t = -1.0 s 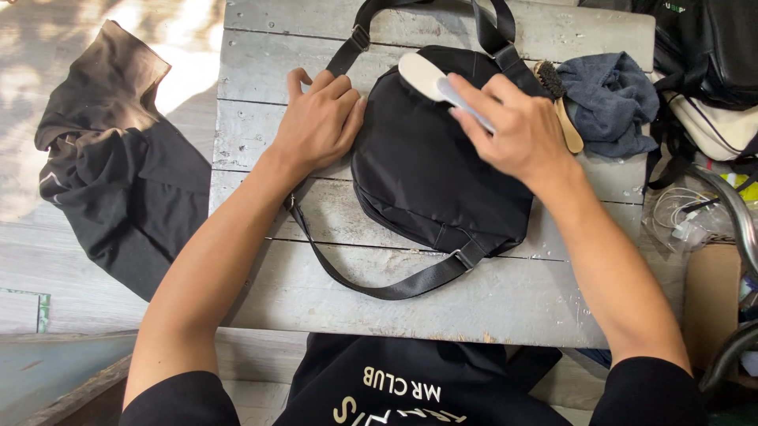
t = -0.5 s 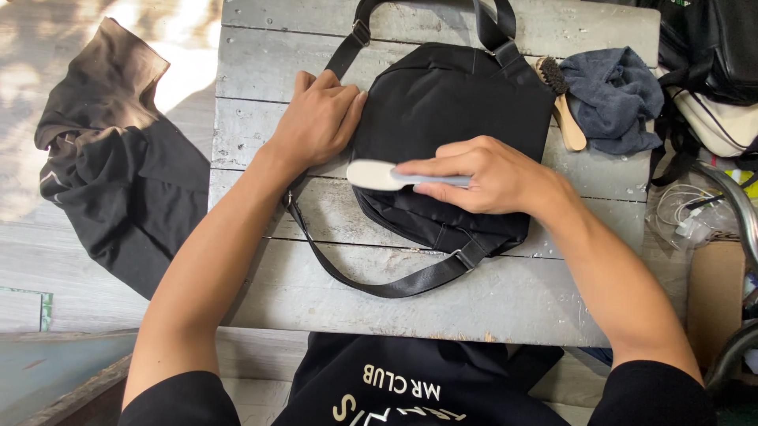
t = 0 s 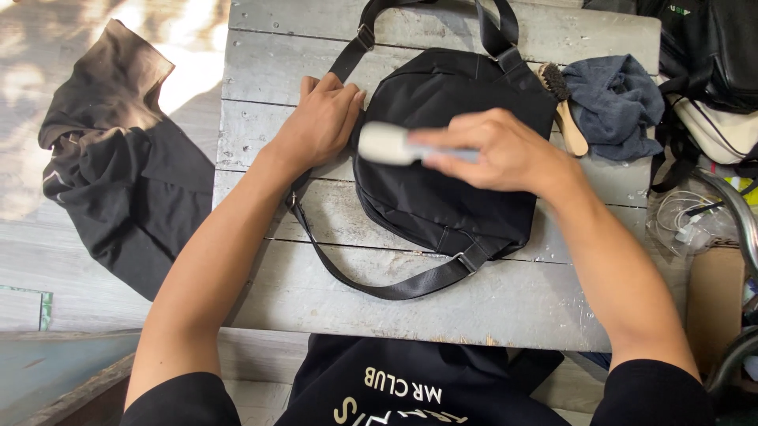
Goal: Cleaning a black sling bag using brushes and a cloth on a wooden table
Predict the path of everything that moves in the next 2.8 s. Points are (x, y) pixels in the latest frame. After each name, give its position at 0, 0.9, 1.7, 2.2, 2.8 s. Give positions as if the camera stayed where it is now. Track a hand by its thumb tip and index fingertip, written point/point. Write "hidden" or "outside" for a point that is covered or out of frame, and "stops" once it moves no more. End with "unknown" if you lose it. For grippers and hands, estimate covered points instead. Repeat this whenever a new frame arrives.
white brush with pale blue handle: (412, 147) (431, 86) (438, 104) (414, 182) (487, 130)
right hand: (435, 165)/(410, 140) (443, 106)/(433, 73) (449, 130)/(437, 97) (435, 204)/(413, 179) (501, 155)/(494, 120)

